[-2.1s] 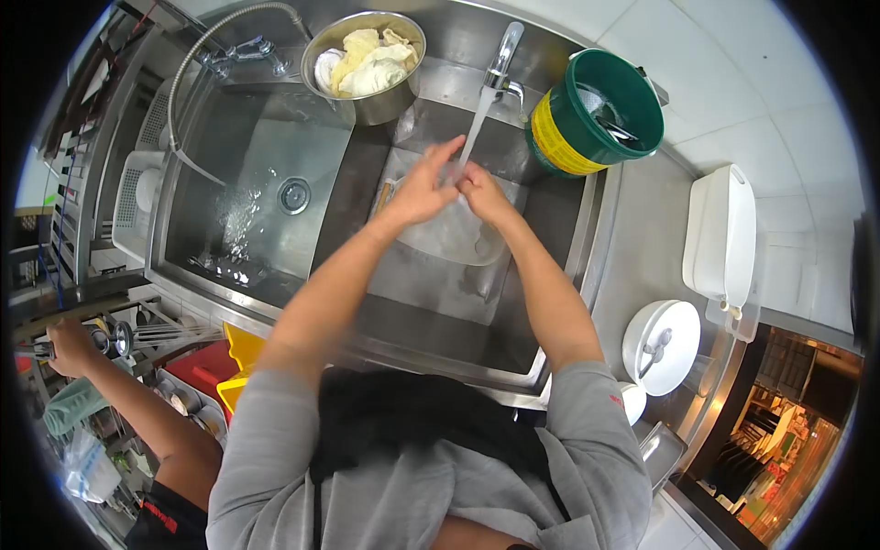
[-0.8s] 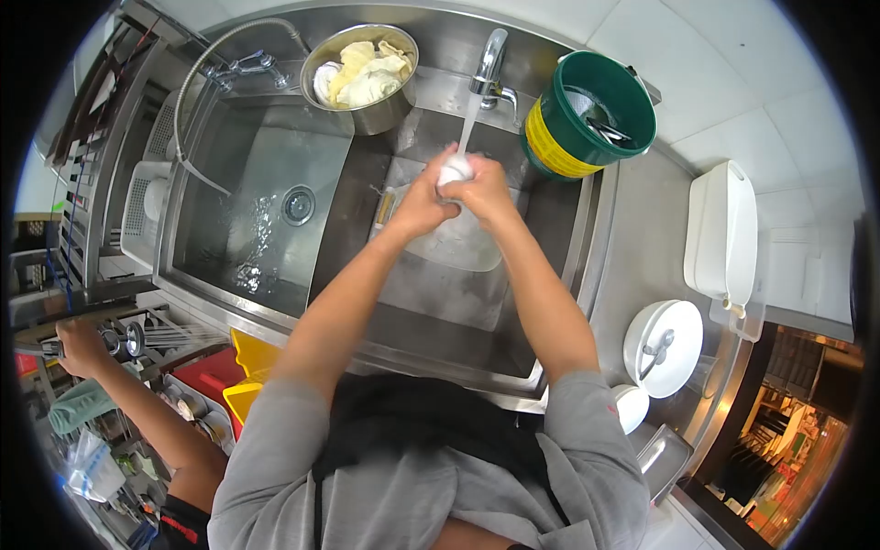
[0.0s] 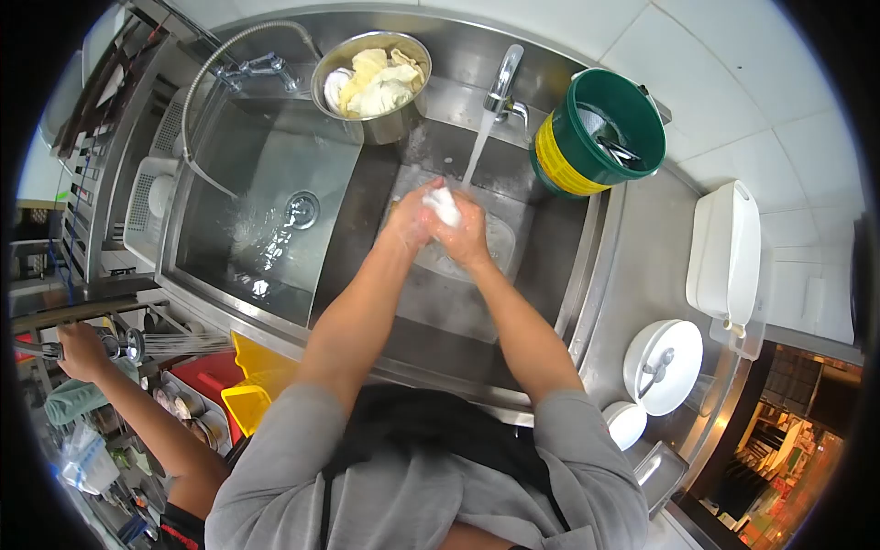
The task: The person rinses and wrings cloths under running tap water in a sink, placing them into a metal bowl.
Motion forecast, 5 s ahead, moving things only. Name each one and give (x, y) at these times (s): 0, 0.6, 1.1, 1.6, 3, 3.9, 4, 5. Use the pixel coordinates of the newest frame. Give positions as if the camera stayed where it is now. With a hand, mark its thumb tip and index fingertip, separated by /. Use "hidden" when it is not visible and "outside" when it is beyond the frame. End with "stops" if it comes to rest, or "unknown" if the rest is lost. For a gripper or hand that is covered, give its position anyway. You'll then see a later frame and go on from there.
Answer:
white cloth: (443, 206) (431, 230) hidden hidden (383, 73) stops
white cloth: hidden hidden hidden hidden (432, 188) (452, 202) (447, 210) (429, 260)
left hand: (434, 175)/(451, 181) (430, 190)/(444, 195) (457, 289)/(467, 290) (471, 344)/(469, 337) (416, 181)/(413, 167) (430, 211)/(434, 195) (428, 202)/(442, 198) (419, 233)/(434, 231)
right hand: (432, 210)/(438, 196) (421, 226)/(426, 209) (422, 245)/(418, 254) (413, 309)/(414, 311) (441, 226)/(449, 207) (446, 189)/(454, 185) (428, 208)/(440, 201) (412, 237)/(423, 239)

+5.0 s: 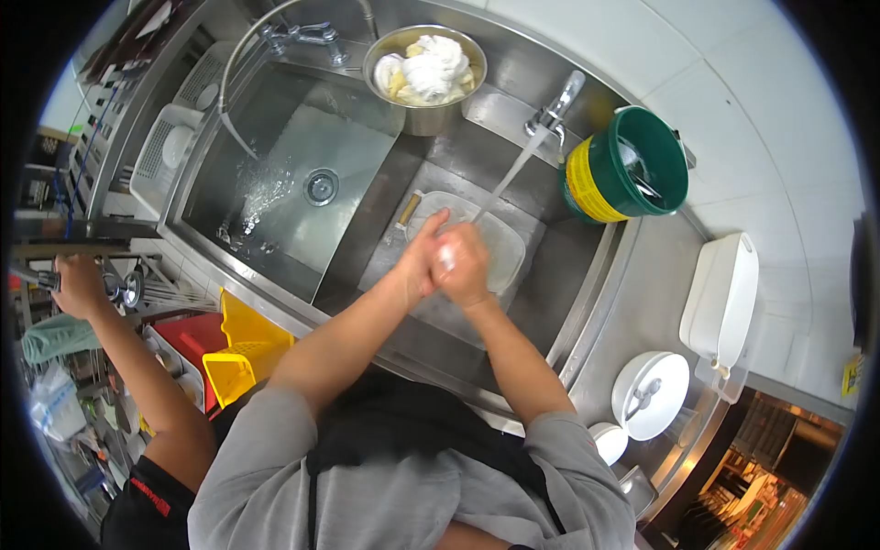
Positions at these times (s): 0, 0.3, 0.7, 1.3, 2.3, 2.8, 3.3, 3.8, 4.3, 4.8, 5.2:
white cloth: (448, 257) (442, 245) (443, 266) hidden (409, 61) (393, 65) stops
white cloth: hidden hidden hidden hidden hidden (477, 193) (484, 206) (491, 216) (472, 250) (472, 229) (471, 208)
left hand: (445, 229)/(459, 230) (443, 221)/(441, 207) (439, 242)/(448, 240) (470, 345)/(473, 342) (430, 92)/(420, 48) (486, 175)/(493, 164) (459, 220)/(466, 180) (485, 226)/(488, 195) (459, 224)/(461, 222) (490, 313)/(499, 312) (477, 340)/(478, 334)
right hand: (444, 231)/(453, 235) (464, 236)/(459, 249) (443, 249)/(451, 260) (411, 287)/(419, 298) (468, 233)/(467, 223) (459, 237)/(474, 200) (477, 217)/(483, 208) (521, 215)/(496, 205) (491, 233)/(481, 228) (445, 253)/(442, 265) (424, 307)/(430, 301)

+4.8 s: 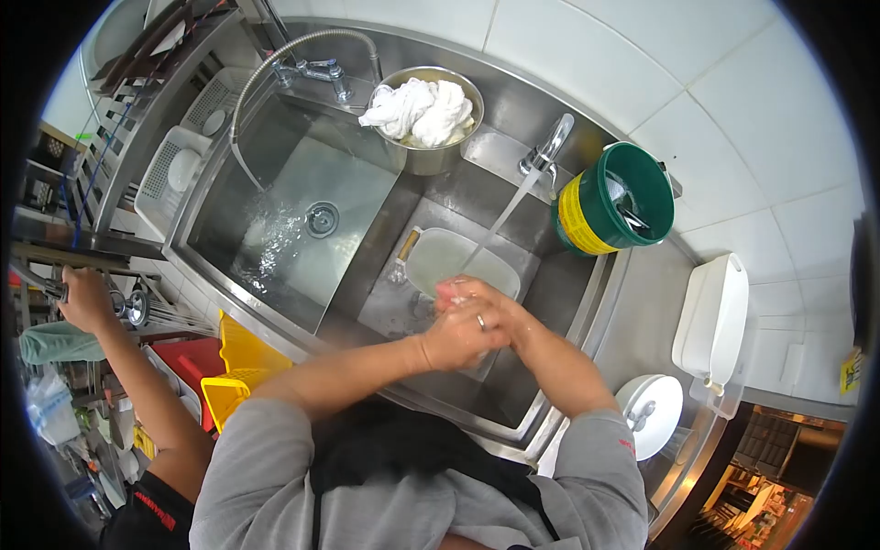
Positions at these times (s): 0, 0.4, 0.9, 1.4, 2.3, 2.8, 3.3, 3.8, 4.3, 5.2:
white cloth: (467, 265) (466, 246) (463, 216) (437, 92) stops
pale green cloth: hidden hidden hidden (442, 288) (483, 235) (481, 240) (478, 257) (472, 246) (484, 264) (443, 156)
left hand: (487, 343)/(496, 343) (474, 370)/(475, 365) (456, 227)/(475, 211) (471, 120)/(467, 94) (481, 239)/(481, 222) (485, 212)/(485, 208) (502, 223)/(507, 215) (461, 256)/(468, 241) (478, 244)/(479, 238) (468, 375)/(471, 373)
right hand: (445, 288)/(441, 299) (423, 339)/(429, 334) (474, 223)/(441, 247) (449, 301)/(452, 300) (492, 241)/(495, 242) (516, 217)/(514, 214) (536, 190)/(545, 177) (477, 238)/(480, 240) (484, 246)/(481, 247) (420, 313)/(434, 326)

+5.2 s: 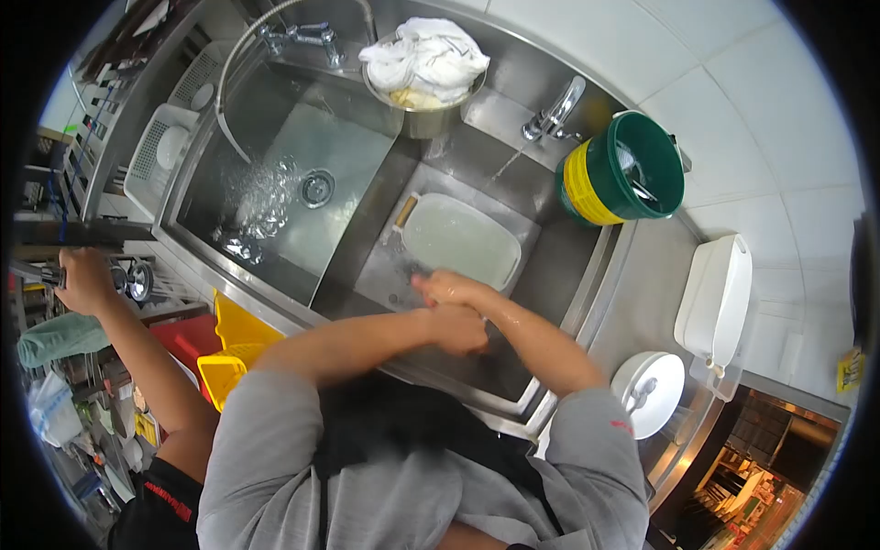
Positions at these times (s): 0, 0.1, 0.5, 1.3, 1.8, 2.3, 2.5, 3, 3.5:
pale green cloth: (443, 118) (437, 105) (414, 53) (408, 62) stops
white plastic tub with wooden handles: (461, 242) (461, 242) (459, 244) (454, 283) (542, 320) (736, 286) (717, 283) (694, 274) (677, 299)
metal bowl: (425, 82) (425, 82) (425, 82) (425, 82) (425, 82) (425, 82) (425, 82) (420, 80) (435, 169)
left hand: (468, 347)/(471, 346) (471, 289)/(475, 293) (454, 109)/(455, 48) (445, 116)/(453, 68) (434, 117)/(455, 68) (436, 119)/(458, 50) (443, 110)/(435, 43) (404, 105)/(402, 108) (392, 211)/(398, 189)
right hand: (418, 283)/(432, 296) (435, 252)/(441, 257) (451, 283)/(449, 275) (477, 256)/(479, 269) (624, 319)/(593, 312) (740, 307)/(747, 302) (705, 275)/(711, 275) (686, 254)/(699, 250) (500, 175)/(515, 154)

